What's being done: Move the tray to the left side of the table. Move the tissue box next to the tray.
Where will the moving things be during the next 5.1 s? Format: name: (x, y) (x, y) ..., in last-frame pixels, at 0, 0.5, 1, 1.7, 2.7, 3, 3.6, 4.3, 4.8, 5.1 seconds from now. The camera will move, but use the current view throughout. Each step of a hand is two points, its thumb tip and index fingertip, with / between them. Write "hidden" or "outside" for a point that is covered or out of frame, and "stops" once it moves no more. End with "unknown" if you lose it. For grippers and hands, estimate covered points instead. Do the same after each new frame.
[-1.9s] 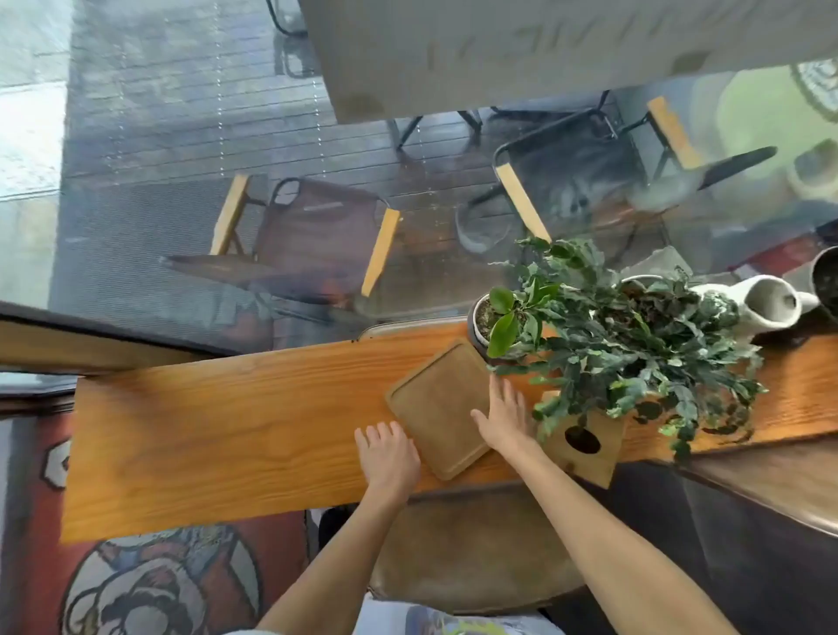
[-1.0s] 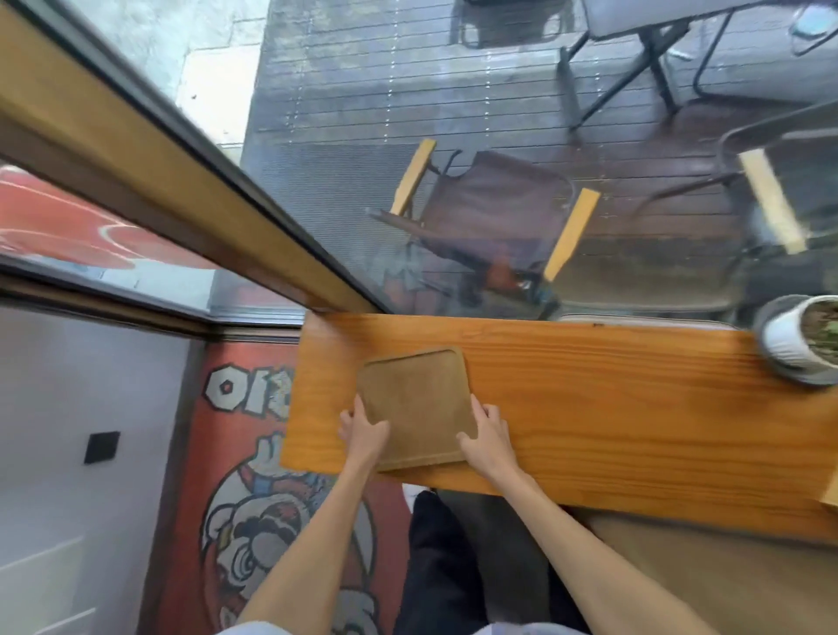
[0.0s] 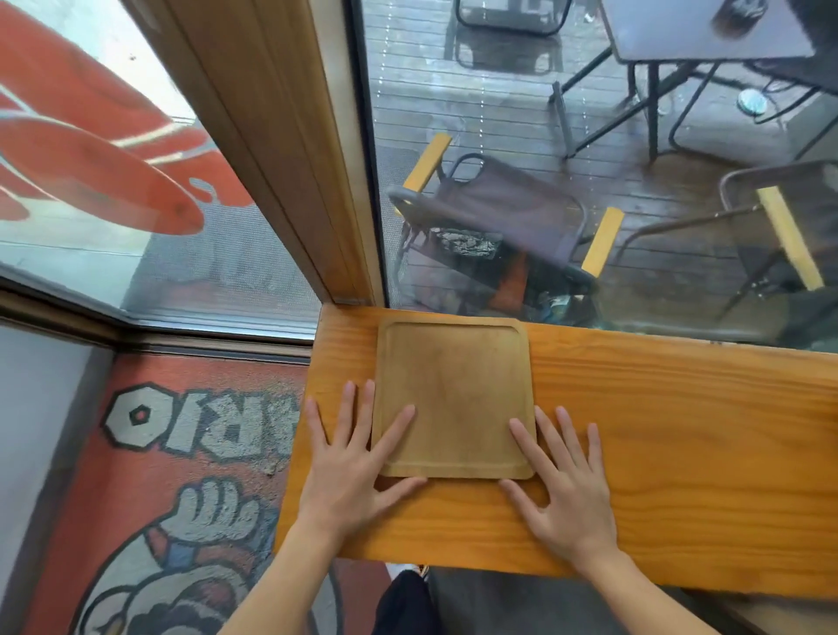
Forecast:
wooden tissue box with oval hole: outside outside outside outside outside outside outside outside (784, 412) (553, 359)
left hand: (422, 478)/(404, 404) (419, 469)/(407, 403) (414, 464)/(405, 403) (416, 467)/(405, 401) (414, 469)/(412, 408) (417, 476)/(413, 408) (694, 522)/(673, 528) outside outside (684, 387)/(581, 361)
right hand: (503, 476)/(516, 419) (502, 480)/(517, 420) (502, 480)/(517, 420) (503, 478)/(518, 419) (510, 475)/(525, 419) (531, 487)/(526, 424) outside outside outside (708, 373)/(671, 346)

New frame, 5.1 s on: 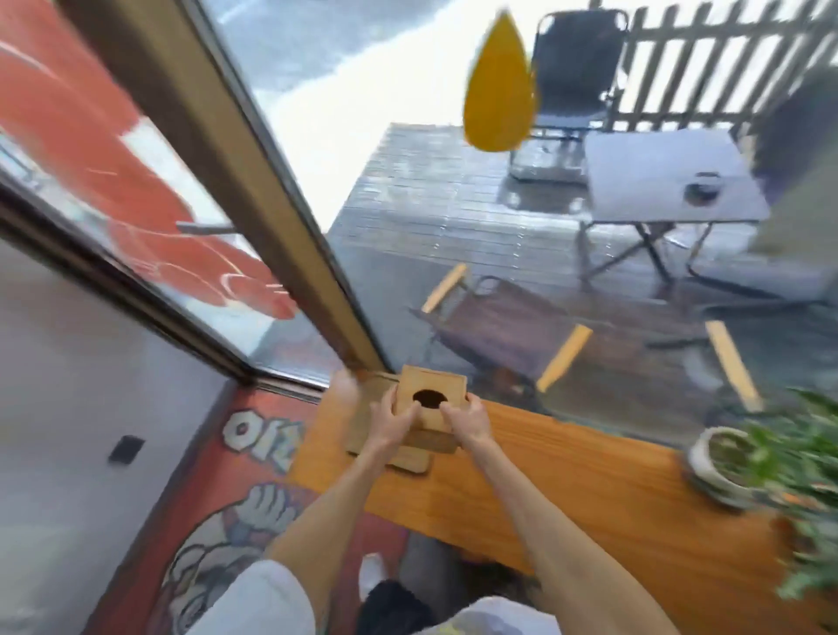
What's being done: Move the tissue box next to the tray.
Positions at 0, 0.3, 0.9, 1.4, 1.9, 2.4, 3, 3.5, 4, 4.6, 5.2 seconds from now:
square wooden tray: (382, 426) (382, 426) (382, 426) (382, 426) (394, 418) (407, 423) stops
wooden tissue box with oval hole: (429, 406) (316, 414) (330, 390) (349, 387) (351, 387) (358, 389) (349, 383) (350, 380) (348, 380) stops
left hand: (420, 405)/(406, 396) (279, 414)/(274, 395) (296, 388)/(299, 364) (313, 382)/(317, 362) (324, 368)/(331, 360) (332, 370)/(332, 362) (320, 402)/(326, 370) (310, 397)/(331, 373) (308, 398)/(331, 374) (322, 426)/(340, 414) (336, 458)/(357, 425)
right hand: (439, 404)/(458, 400) (284, 422)/(332, 398) (301, 384)/(340, 373) (327, 382)/(360, 367) (357, 396)/(382, 390) (368, 412)/(388, 396) (341, 404)/(354, 379) (350, 400)/(358, 376) (349, 402)/(358, 381) (393, 432)/(431, 420) (429, 464)/(458, 456)

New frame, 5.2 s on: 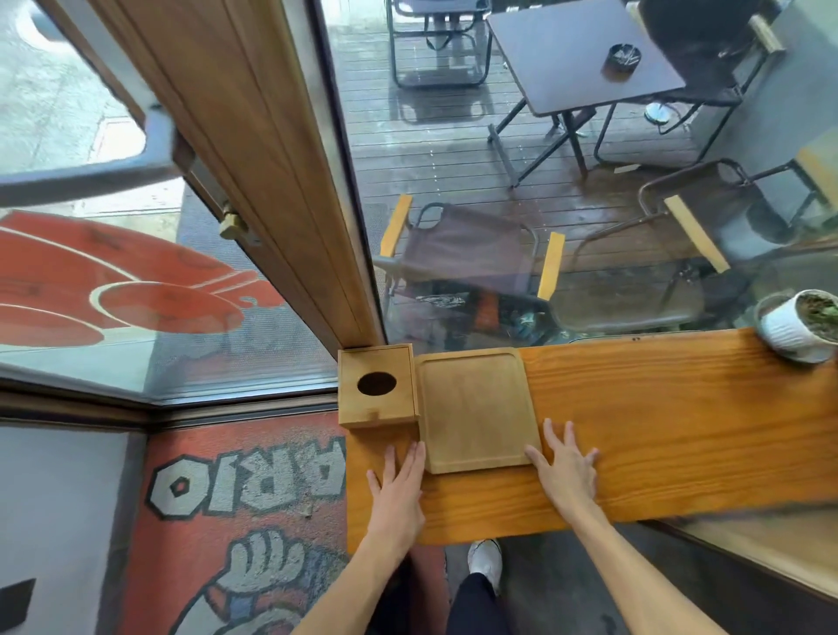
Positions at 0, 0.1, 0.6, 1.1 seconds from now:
left hand: (407, 492)/(415, 438) (404, 494)/(415, 439) (375, 467)/(369, 443) (366, 445)/(358, 401)
right hand: (526, 446)/(548, 421) (528, 447)/(550, 422) (464, 457)/(485, 413) (404, 429)/(405, 397)

